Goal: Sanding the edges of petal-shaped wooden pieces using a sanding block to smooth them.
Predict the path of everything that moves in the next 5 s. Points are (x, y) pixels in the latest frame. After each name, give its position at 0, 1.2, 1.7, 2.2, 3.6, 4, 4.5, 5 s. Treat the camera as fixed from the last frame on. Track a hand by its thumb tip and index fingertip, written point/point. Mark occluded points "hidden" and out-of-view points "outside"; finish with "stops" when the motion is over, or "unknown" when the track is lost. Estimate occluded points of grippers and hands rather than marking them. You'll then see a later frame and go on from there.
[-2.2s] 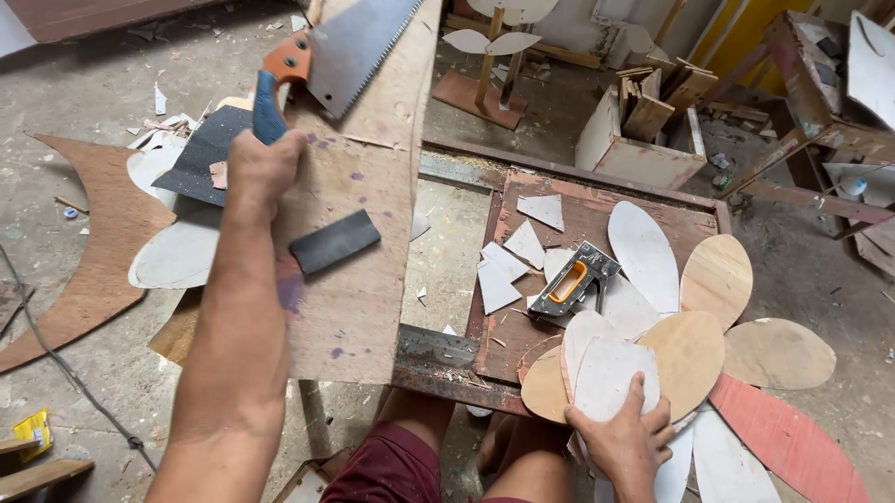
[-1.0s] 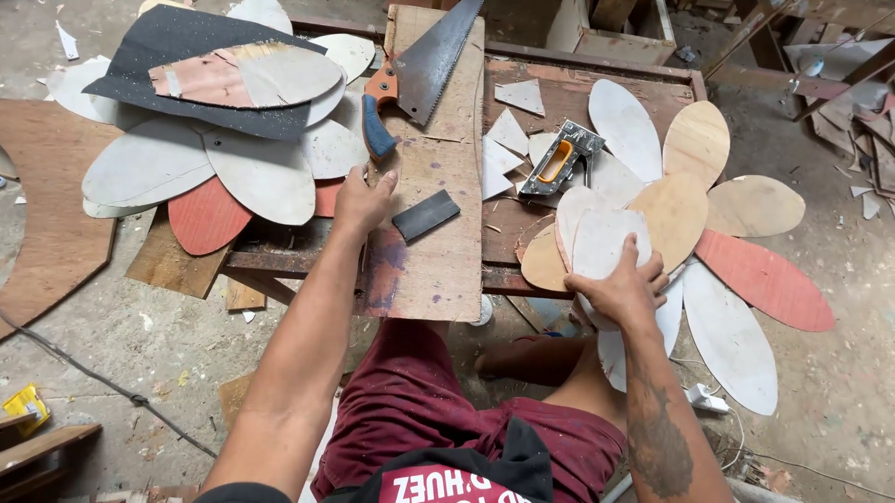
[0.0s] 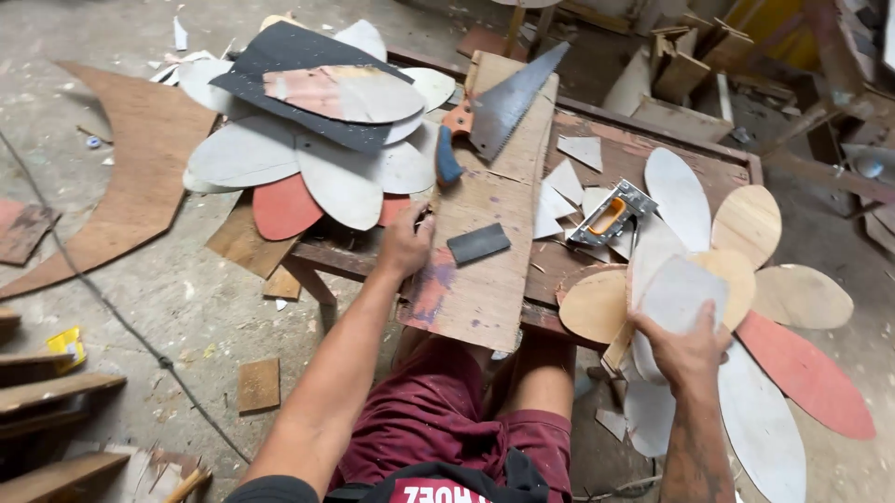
plywood board: (485, 210) (490, 193) (516, 188) stops
small white wooden petals: (678, 300) hidden (655, 319) (666, 325) (433, 315) (448, 310) (466, 314) (404, 313)
tan wooden petal: (724, 284) hidden (735, 299) (755, 287) (442, 215) (461, 201) (477, 210) (402, 220)
left hand: (431, 219)/(427, 200) (421, 218)/(427, 215) (424, 234)/(429, 227) (461, 222)/(459, 208) (429, 315)/(398, 277) (445, 303)/(421, 265) (464, 306)/(426, 260) (399, 318)/(359, 280)

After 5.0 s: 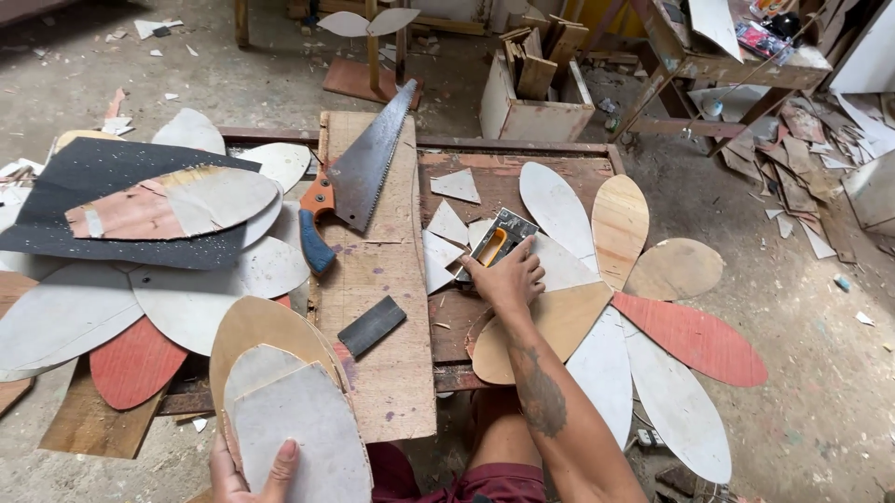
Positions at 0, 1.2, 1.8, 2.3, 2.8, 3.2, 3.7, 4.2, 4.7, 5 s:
metal staple gun: (498, 242) (471, 167) (473, 180) stops
small white wooden petals: (296, 433) (302, 412) (327, 408) (312, 442) (336, 413) (323, 408) (320, 398) (374, 423) (320, 426) (317, 428)
tan wooden petal: (266, 330) (279, 320) (313, 304) (296, 336) (284, 294) (258, 309) (271, 292) (384, 302) (326, 313) (320, 314)
tan wooden petal: (545, 330) (545, 330) (545, 330) (517, 326) (437, 324) (369, 329) hidden hidden hidden hidden
left hand: (289, 444)/(233, 415) (296, 423)/(250, 387) (321, 420)/(270, 379) (303, 454)/(253, 420) (318, 416)/(295, 378) (303, 419)/(277, 389) (301, 408)/(267, 371) (367, 423)/(310, 364) (314, 440)/(251, 400) (310, 439)/(244, 404)
right hand: (461, 256)/(532, 237) (507, 166)/(501, 177) (589, 312)/(622, 321) (567, 289)/(602, 288) (530, 363)/(518, 342) (446, 414)/(432, 377) (423, 433)/(395, 403) (400, 443)/(413, 391) (671, 407)/(717, 447) (693, 425)/(676, 392)

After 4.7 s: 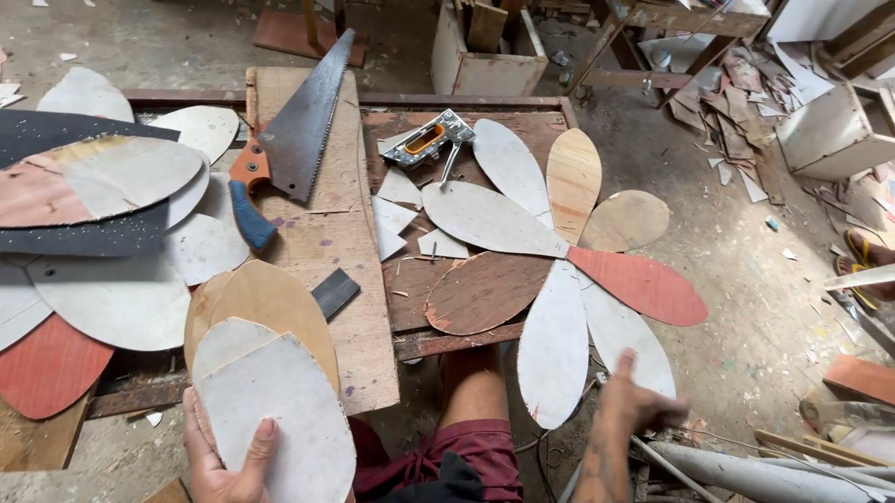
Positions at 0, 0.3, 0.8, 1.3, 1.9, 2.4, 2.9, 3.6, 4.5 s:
assembled wooden flower: (568, 253) (556, 249) (604, 250) (707, 180) (676, 125) (560, 194) (547, 179) stops
small white wooden petals: (274, 416) (273, 419) (254, 434) (241, 443) (247, 430) (253, 415) (261, 409) (386, 380) (318, 439)
tan wooden petal: (268, 299) (262, 301) (242, 314) (230, 318) (229, 316) (238, 307) (240, 309) (393, 261) (410, 281)
left hand: (268, 431)/(193, 399) (264, 432)/(185, 405) (250, 445)/(169, 421) (237, 450)/(156, 426) (240, 446)/(156, 424) (251, 435)/(170, 412) (252, 434)/(174, 406) (385, 382)/(334, 324) (357, 388)/(331, 347)
right hand: (624, 355)/(666, 387) (645, 369)/(629, 340) (693, 376)/(667, 338) (772, 332)/(764, 290) (725, 273)/(712, 248) (648, 282)/(628, 261) (637, 255)/(613, 244) (408, 368)/(429, 319) (441, 361)/(409, 344)

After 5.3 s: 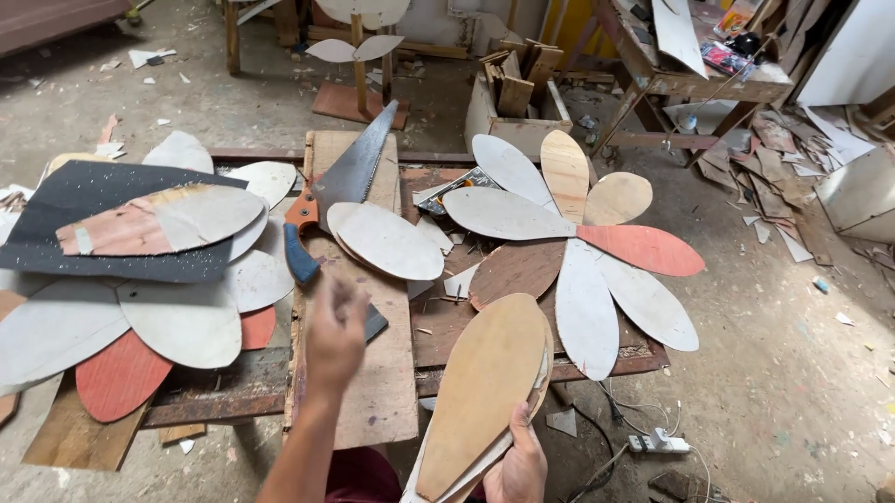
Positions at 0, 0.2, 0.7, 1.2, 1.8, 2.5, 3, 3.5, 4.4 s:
tan wooden petal: (481, 391) (444, 373) (371, 315) (399, 232) (399, 232) (399, 232) (399, 232) (399, 232) hidden
worn white wooden petal: hidden hidden (457, 408) (460, 395) (447, 397) (392, 322) (392, 237) (392, 237) hidden
wooden petal with orange and teal spots: hidden hidden (501, 317) (493, 303) (487, 299) (501, 380) (467, 360) (390, 241) (405, 238)
blue and pink wooden petal: hidden hidden hidden hidden hidden (434, 459) (442, 456) (479, 374) (403, 383)
tan wooden petal: hidden hidden hidden hidden hidden hidden hidden (548, 323) (468, 376)
left hand: (367, 302)/(339, 275) (429, 410)/(412, 374) (354, 337)/(355, 318) (449, 435)/(412, 380) (427, 424)/(407, 386) (371, 337)/(355, 309) (433, 373)/(428, 353) (383, 278)/(362, 257) (378, 420)/(367, 387)
right hand: (521, 409)/(500, 390) (483, 396)/(464, 380) (501, 402)/(476, 393) (514, 407)/(476, 381) (499, 400)/(470, 372) (536, 398)/(515, 380) (503, 384)/(488, 363) (526, 394)/(514, 372) (509, 368)/(505, 344)

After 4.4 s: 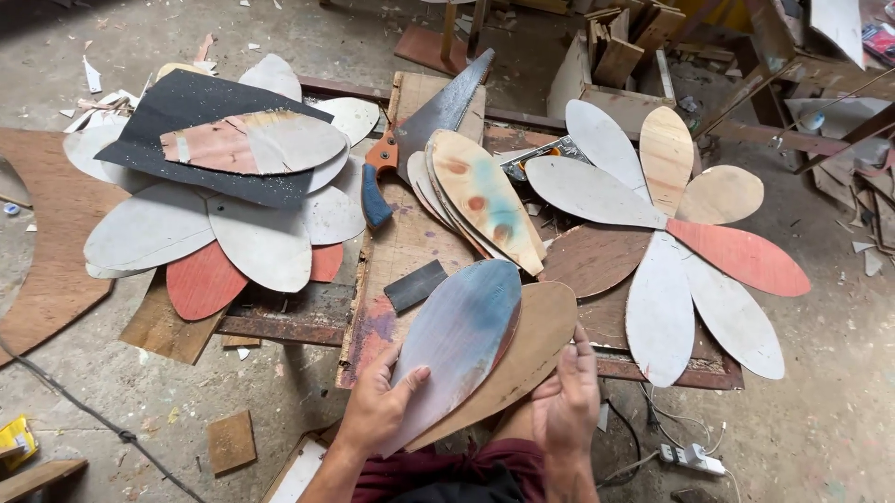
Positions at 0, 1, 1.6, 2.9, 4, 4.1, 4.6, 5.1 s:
blue and pink wooden petal: (454, 342) (486, 385) (454, 336) (306, 360) (318, 318) (318, 314) (312, 320) (307, 317)
tan wooden petal: (520, 349) (547, 339) (565, 357) (544, 320) (537, 332) (539, 328) stops
left hand: (426, 372)/(418, 338) (405, 379)/(410, 340) (357, 313)/(355, 297) (435, 325)/(427, 305) (412, 353)/(429, 326) (412, 341)/(430, 324) (421, 340)/(428, 328) (410, 340)/(419, 328)
right hand: (567, 351)/(565, 326) (592, 346)/(583, 353) (624, 354)/(600, 350) (620, 314)/(633, 308) (491, 348)/(505, 317) (466, 350)/(475, 316) (445, 340)/(445, 322) (439, 338)/(441, 321)

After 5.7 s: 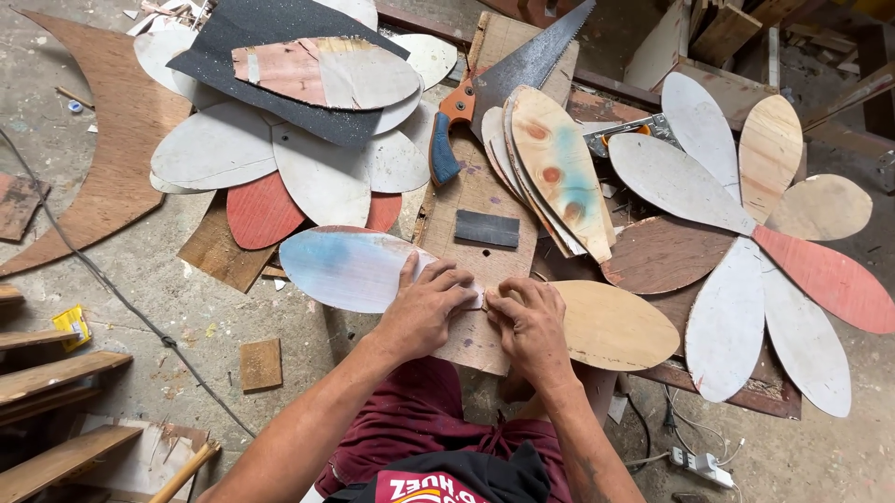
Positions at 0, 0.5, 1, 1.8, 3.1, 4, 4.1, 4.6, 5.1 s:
left hand: (462, 308)/(473, 296) (461, 309)/(475, 301) (455, 310)/(479, 305) (461, 311)/(473, 304) (468, 323)/(473, 303) (339, 285)/(296, 264) (331, 286)/(265, 276) (334, 284)/(292, 270) (333, 287)/(291, 271)

